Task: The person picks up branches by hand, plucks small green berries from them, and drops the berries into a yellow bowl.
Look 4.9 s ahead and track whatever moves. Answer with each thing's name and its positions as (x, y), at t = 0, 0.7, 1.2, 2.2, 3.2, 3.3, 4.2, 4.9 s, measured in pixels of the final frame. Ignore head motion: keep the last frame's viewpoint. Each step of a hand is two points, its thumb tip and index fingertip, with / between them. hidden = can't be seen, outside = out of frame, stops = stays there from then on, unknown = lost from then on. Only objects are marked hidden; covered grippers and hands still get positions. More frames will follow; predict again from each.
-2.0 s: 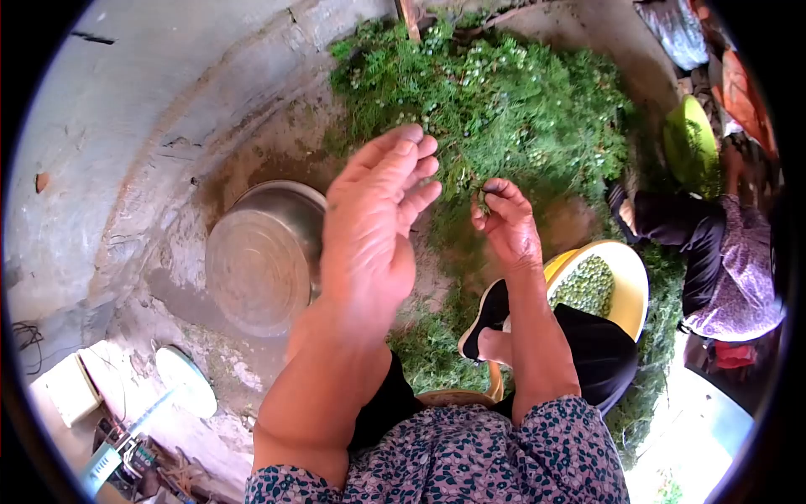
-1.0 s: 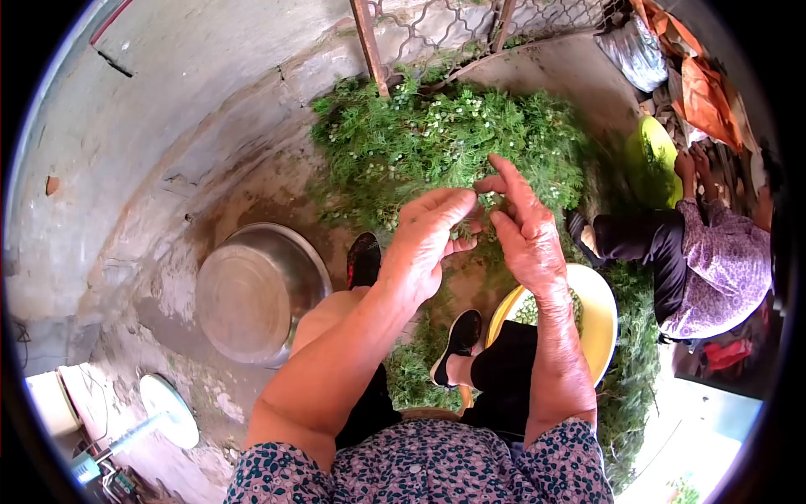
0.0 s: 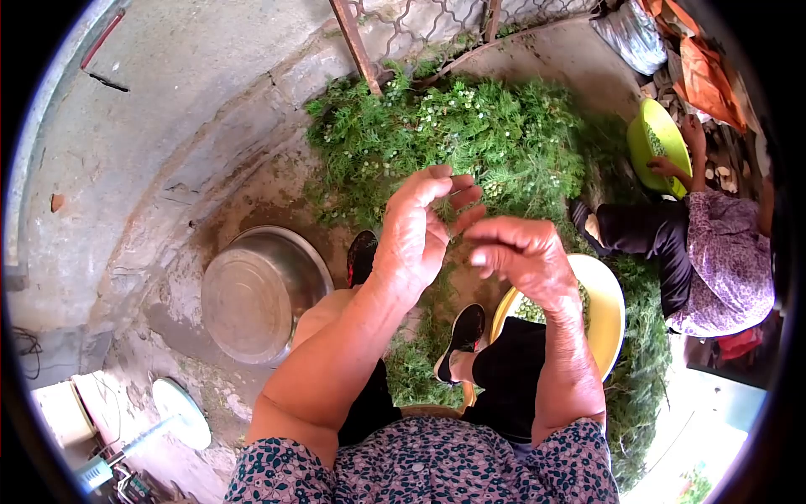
handful of green berries: hidden hidden (429, 187) (539, 232) hidden hidden hidden hidden
left hand: (442, 178)/(448, 171) (464, 189)/(469, 183) (399, 153)/(429, 163) (401, 138)/(441, 152) (318, 161)/(345, 158) (320, 165)/(348, 160) (348, 173)/(365, 175) (365, 178)/(375, 182)
right hand: (471, 265)/(462, 242) (480, 205)/(478, 204) (470, 244)/(461, 232) (545, 213)/(537, 230) (445, 256)/(444, 249) (433, 266)/(431, 252) (417, 238)/(425, 240) (448, 272)/(458, 267)

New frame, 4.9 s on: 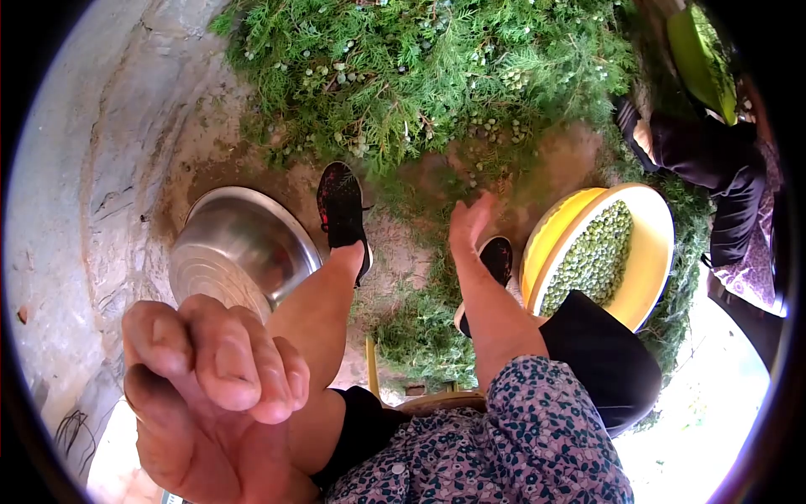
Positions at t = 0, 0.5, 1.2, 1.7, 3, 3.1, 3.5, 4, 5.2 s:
handful of green berries: hidden hidden hidden hidden (469, 179) (471, 180) (452, 184) (445, 191) hidden
left hand: (129, 367)/(163, 349) (134, 365)/(165, 340) (123, 336)/(158, 290) (122, 332)/(147, 305) (146, 351)/(185, 342) (137, 348)/(171, 340) (134, 349)/(165, 329) (151, 338)/(188, 313) (147, 357)/(177, 330)
right hand: (460, 201)/(472, 192) (454, 191)/(464, 184) (435, 228)/(434, 218) (450, 190)/(467, 177) (462, 180)/(475, 171) (464, 180)/(474, 172) (460, 187)/(459, 174) (456, 180)/(451, 177) (480, 178)/(479, 178)

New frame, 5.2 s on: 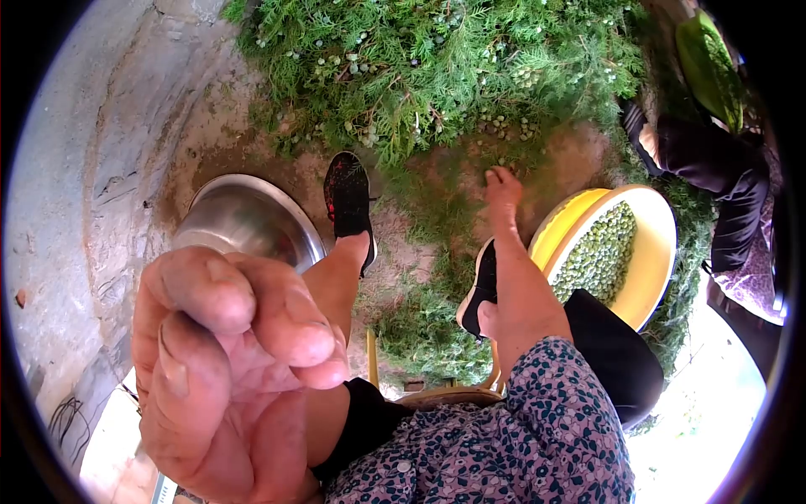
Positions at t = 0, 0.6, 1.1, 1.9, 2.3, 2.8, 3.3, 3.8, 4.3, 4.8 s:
handful of green berries: hidden (502, 162) (494, 155) (475, 141) (410, 197) (344, 401) (499, 446) (612, 389) (246, 212) (183, 221)
left hand: (152, 320)/(191, 289) (184, 322)/(233, 299) (145, 294)/(195, 293) (157, 300)/(224, 211) (169, 203)/(318, 118) (106, 297)/(207, 231) (143, 461)/(677, 292) (733, 318)/(730, 245) unknown
right hand: (487, 174)/(486, 174) (499, 161)/(503, 158) (496, 152)/(500, 149) (477, 123)/(475, 122) (496, 166)/(461, 66) unknown

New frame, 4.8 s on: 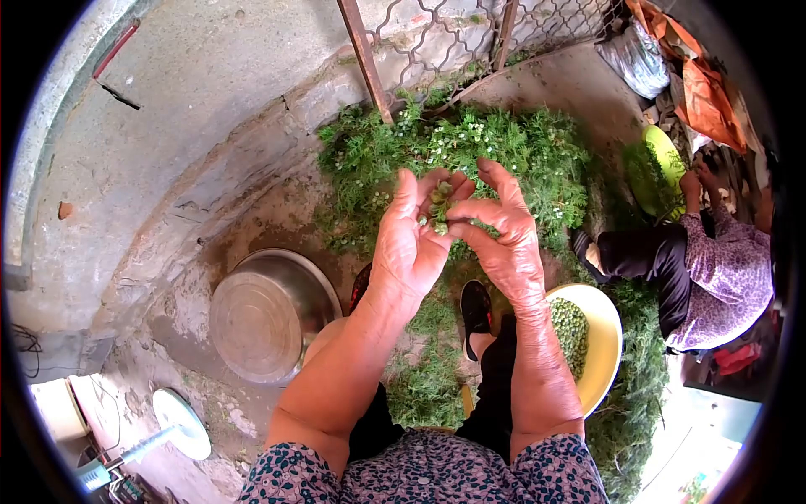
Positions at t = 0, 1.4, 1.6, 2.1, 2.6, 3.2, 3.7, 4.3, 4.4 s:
handful of green berries: (438, 208) (452, 224) (449, 225) (412, 195) (467, 226) (494, 241) (572, 252) hidden hidden
left hand: (401, 173)/(445, 175) (456, 192)/(459, 181) (456, 198)/(454, 183) (384, 164)/(409, 163) (428, 184)/(475, 187) (429, 192)/(482, 187) (383, 162)/(406, 166) (300, 155)/(320, 157) (289, 155)/(307, 156)
right hand: (460, 228)/(455, 213) (492, 193)/(489, 191) (491, 194)/(488, 194) (444, 287)/(438, 282) (504, 202)/(470, 189) (517, 215)/(494, 213) (583, 234)/(574, 232) (553, 291)/(551, 285) (522, 263)/(518, 262)

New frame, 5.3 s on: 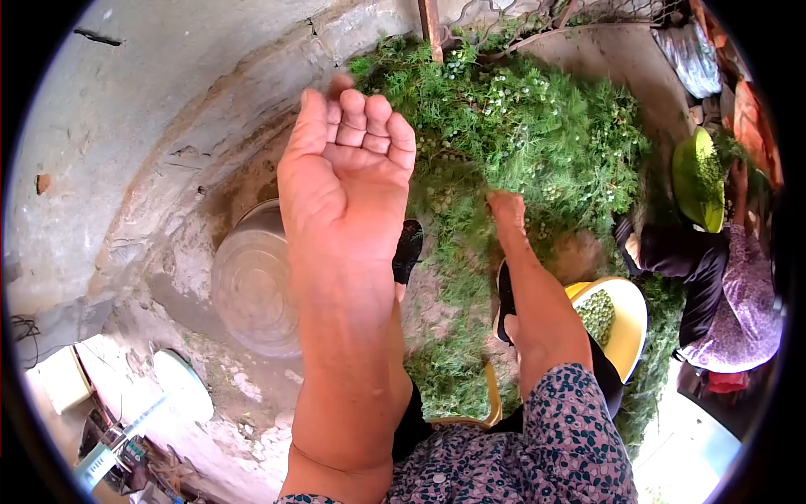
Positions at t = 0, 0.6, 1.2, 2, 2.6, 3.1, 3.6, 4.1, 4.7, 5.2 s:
small green cypress sprig: hidden hidden hidden hidden (517, 149) (618, 171) hidden hidden hidden hidden
left hand: (306, 96)/(338, 86) (288, 112)/(317, 106) (297, 124)/(327, 107) (329, 125)/(361, 121) (399, 118)/(423, 115) (478, 121)/(498, 129) (505, 133)/(521, 142) (527, 155)/(537, 154) (522, 169)/(547, 172) (507, 185)/(533, 199)
right hand: (488, 195)/(491, 194) (493, 171)/(498, 160) (437, 152)/(435, 156) (505, 164)/(512, 160) (527, 141)/(515, 139) (617, 174)/(603, 169) (581, 455)/(586, 454) (558, 268)/(559, 260) (547, 235)/(547, 220) (537, 244)/(541, 235)

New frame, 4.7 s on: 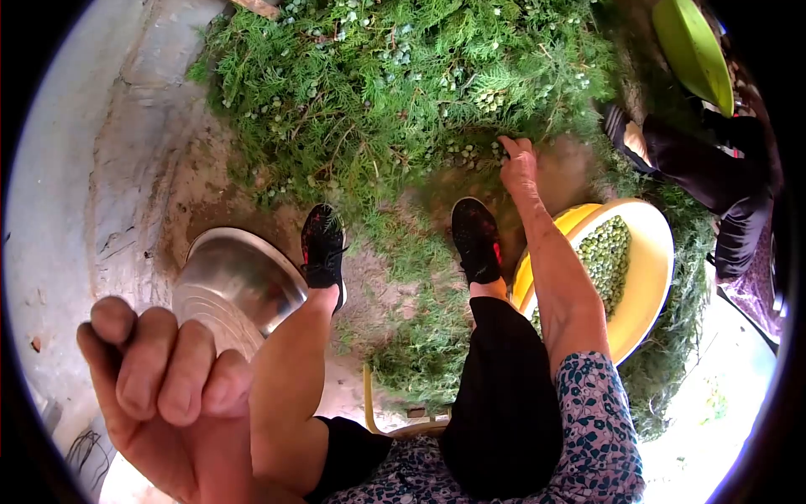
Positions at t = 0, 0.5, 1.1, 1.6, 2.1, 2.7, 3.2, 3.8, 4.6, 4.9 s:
handful of green berries: hidden hidden hidden hidden hidden hidden (516, 155) (480, 151) (366, 295) (371, 301)
left hand: (90, 331)/(106, 311) (111, 350)/(146, 352) (170, 361)/(189, 398) (164, 375)/(176, 451) (185, 367)/(196, 442) (142, 383)/(195, 416) (136, 405)/(192, 430) (167, 435)/(191, 435) (351, 337)/(329, 326) (349, 340)/(337, 342)
right hand: (507, 158)/(501, 138) (492, 177)/(494, 164) (521, 150)/(526, 142) (496, 179)/(502, 172) (524, 140)/(533, 136) (500, 170)/(510, 157) (518, 160)/(524, 144) (491, 164)/(482, 128) (371, 328)/(330, 255) (383, 317)/(329, 286)

